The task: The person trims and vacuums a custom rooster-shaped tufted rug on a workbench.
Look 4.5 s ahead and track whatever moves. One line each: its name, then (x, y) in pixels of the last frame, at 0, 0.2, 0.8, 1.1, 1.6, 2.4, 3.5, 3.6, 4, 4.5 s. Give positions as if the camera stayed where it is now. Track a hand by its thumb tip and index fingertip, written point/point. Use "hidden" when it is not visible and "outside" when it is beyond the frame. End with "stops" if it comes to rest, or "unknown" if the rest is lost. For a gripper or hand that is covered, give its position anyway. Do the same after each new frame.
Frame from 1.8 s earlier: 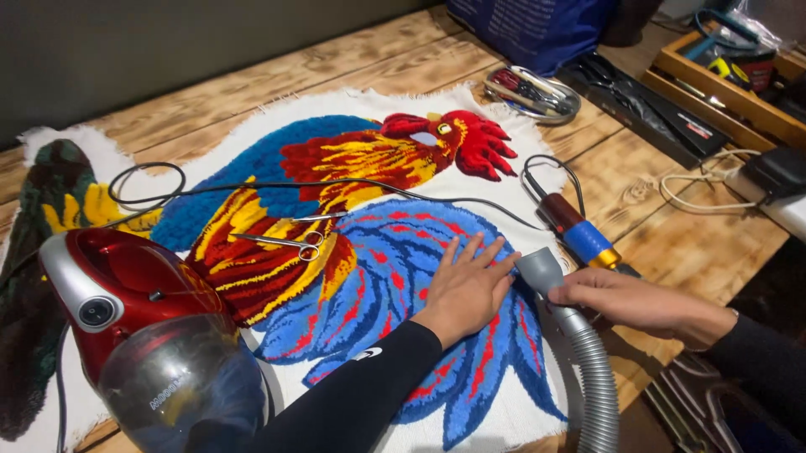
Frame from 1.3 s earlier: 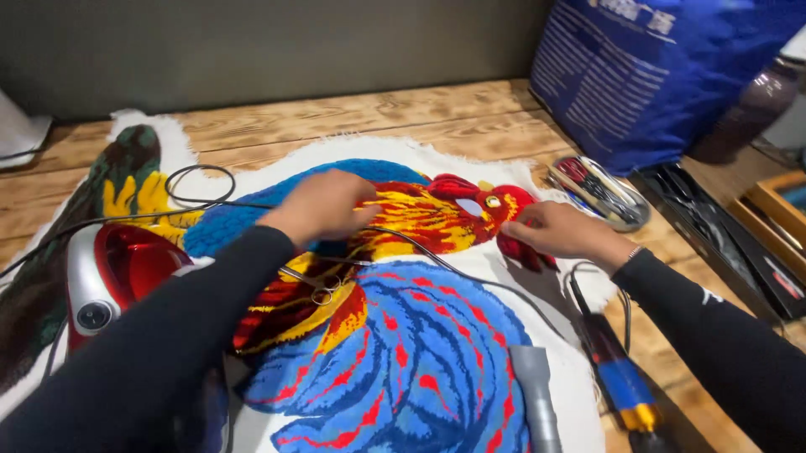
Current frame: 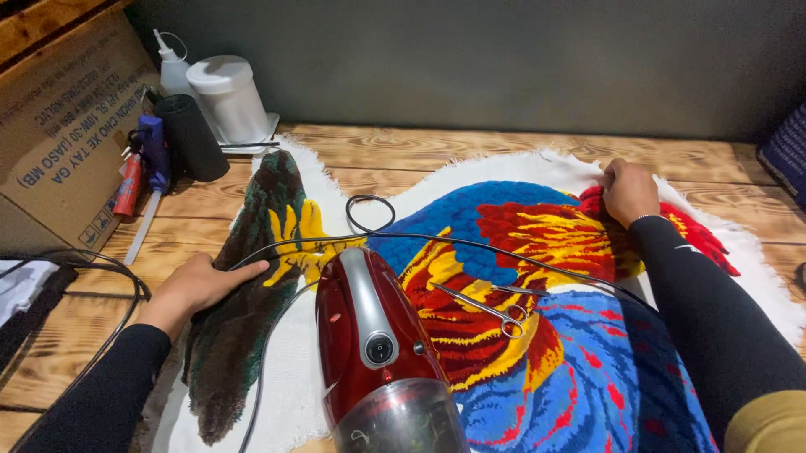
rooster tufted rug on white backing: (491, 302) (474, 284) (478, 337) stops
long steel scissors: (489, 311) (489, 311) (489, 311) (489, 311) (489, 311) (502, 335) outside outside outside outside
left hand: (260, 269)/(213, 286) (240, 265)/(204, 214) (181, 221)/(171, 184) (489, 309)/(469, 236) (563, 349)/(537, 289) (477, 306)/(471, 304) outside outside outside outside
right hand: (606, 180)/(610, 177) (558, 160)/(571, 142) (566, 266)/(562, 235) (641, 329)/(639, 296) (716, 300)/(720, 284) (742, 407)/(717, 362) outside outside outside outside

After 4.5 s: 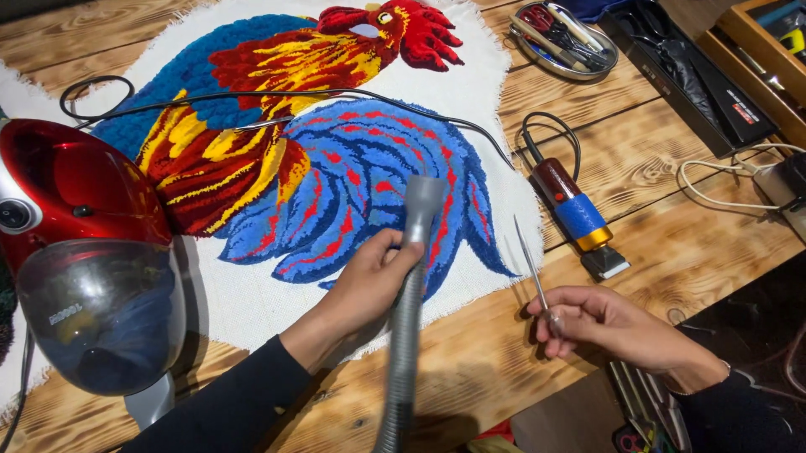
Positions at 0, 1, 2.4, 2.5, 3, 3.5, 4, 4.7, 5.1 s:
gray vacuum hose with nozzle: (405, 327) (412, 345) (413, 339) stops
long steel scissors: (535, 279) (514, 294) (511, 294) (510, 292) (506, 290) (508, 293) (504, 287) (509, 290) (500, 283)
left hand: (417, 243)/(419, 247) (451, 304)/(424, 306) stops
right hand: (560, 315)/(531, 307) (520, 344)/(554, 329) (515, 340)/(552, 339) (514, 339)/(553, 337) (513, 338)/(553, 338) (516, 343)/(554, 344) (510, 334)/(548, 333) (521, 333)/(555, 336) (507, 329)/(549, 328)

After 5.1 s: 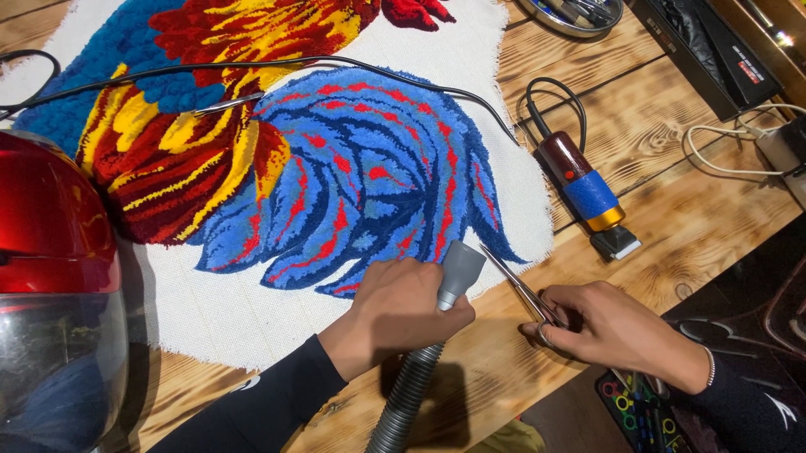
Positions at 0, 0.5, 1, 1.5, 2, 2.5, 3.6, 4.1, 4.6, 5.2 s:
gray vacuum hose with nozzle: (422, 356) (422, 356) (423, 355) (421, 355) (424, 355) (425, 355) (391, 331) stops
long steel scissors: (521, 291) (523, 294) (517, 284) (518, 285) (515, 278) (511, 278) (509, 279) (501, 271) (503, 278) (495, 267)
left hand: (461, 306)/(425, 316) (461, 305)/(425, 315) (462, 304)/(424, 315) (462, 305)/(424, 317) (465, 305)/(425, 316) (464, 304)/(426, 312) (445, 274)/(410, 269) (443, 272)/(409, 264) stops
right hand: (521, 331)/(565, 325) (523, 335)/(568, 331) (516, 325)/(563, 328) (517, 326)/(565, 326) (521, 313)/(556, 320) (515, 319)/(555, 321) (513, 310)/(548, 321) (505, 299)/(511, 318) (503, 311)/(534, 324) (492, 300)/(528, 318)

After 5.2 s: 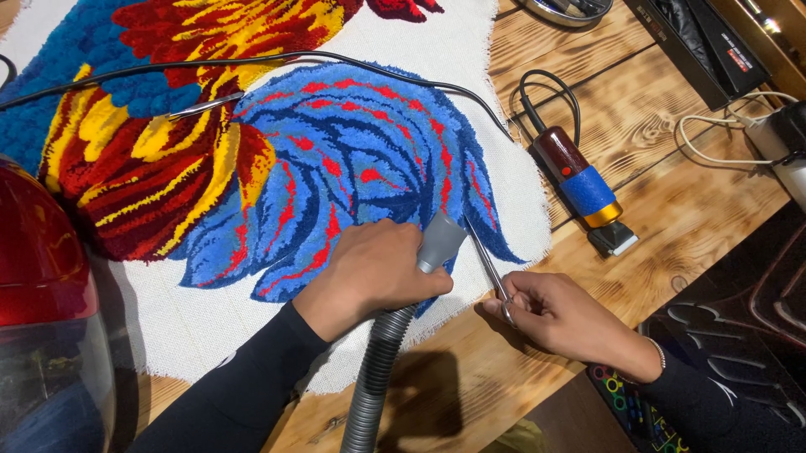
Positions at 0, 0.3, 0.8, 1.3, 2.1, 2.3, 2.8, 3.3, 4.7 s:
gray vacuum hose with nozzle: (385, 337) (384, 337) (386, 335) (384, 336) (387, 334) (388, 334) (387, 333) (389, 332) (334, 318)
long steel scissors: (491, 271) (493, 272) (493, 271) (497, 277) (498, 275) (494, 269) (500, 279) (498, 277) (477, 301)
left hand: (441, 281)/(406, 267) (439, 281)/(406, 267) (439, 279)/(405, 267) (439, 283)/(404, 268) (440, 282)/(406, 268) (441, 280)/(407, 266) (440, 282)/(406, 268) (443, 280)/(407, 268) (422, 243)/(401, 230)
right hand: (489, 305)/(525, 322) (494, 304)/(521, 324) (490, 301)/(505, 325) (500, 306)/(511, 331) (500, 297)/(507, 328) (495, 295)/(502, 324) (505, 305)/(515, 333) (498, 310)/(516, 326) (467, 333)/(476, 355)

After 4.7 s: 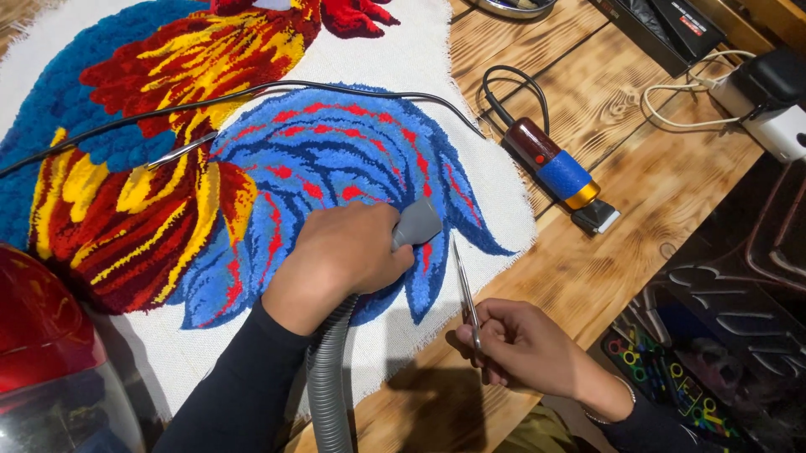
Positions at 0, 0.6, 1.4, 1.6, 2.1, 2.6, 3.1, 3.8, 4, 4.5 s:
gray vacuum hose with nozzle: (327, 340) (336, 334) (338, 330) stops
left hand: (403, 252)/(382, 241) (407, 257)/(390, 241) (410, 260)/(393, 245) (409, 260)/(392, 246) (409, 260)/(393, 243) stops
right hand: (462, 332)/(474, 352) (455, 316)/(449, 340) (452, 323)/(477, 352) (457, 317)/(467, 344) (456, 316)/(464, 342) (456, 314)/(464, 340) (461, 319)/(469, 343) (458, 310)/(460, 333) (460, 310)/(463, 335) (455, 310)/(473, 340)

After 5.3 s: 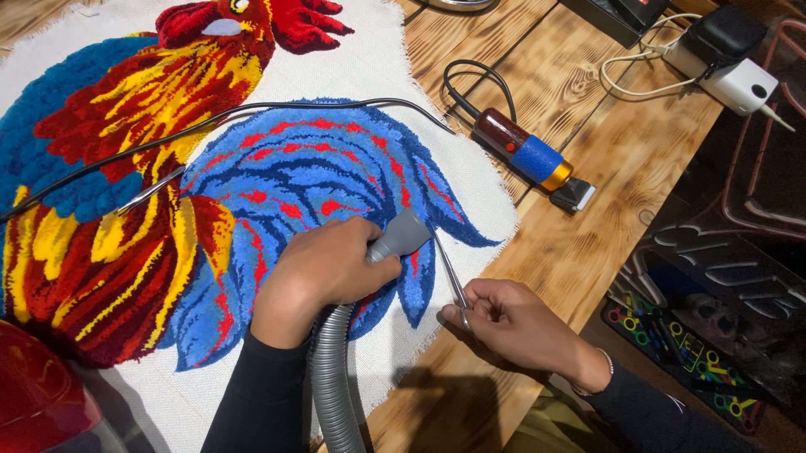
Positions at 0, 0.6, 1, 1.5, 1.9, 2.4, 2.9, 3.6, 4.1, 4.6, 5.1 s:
long steel scissors: (453, 283) (458, 284) (453, 285) (451, 281) (454, 284) (452, 280) (455, 283) (453, 279) (452, 282) (455, 283) (478, 264)
left hand: (395, 267)/(376, 249) (400, 267)/(380, 252) (397, 267)/(378, 250) (400, 269)/(380, 254) (401, 269)/(379, 254) (401, 269)/(380, 253) (400, 270)/(381, 253) (398, 269)/(379, 256) (398, 270)/(379, 257) (397, 270)/(380, 254) (399, 252)/(377, 247)
right hand: (445, 310)/(483, 331) (453, 315)/(489, 332) (447, 313)/(485, 334) (442, 309)/(468, 334) (447, 314)/(465, 332) (444, 308)/(480, 331) (453, 312)/(483, 328) (445, 306)/(472, 331) (446, 310)/(482, 329) (458, 308)/(485, 328) (478, 291)/(472, 302)

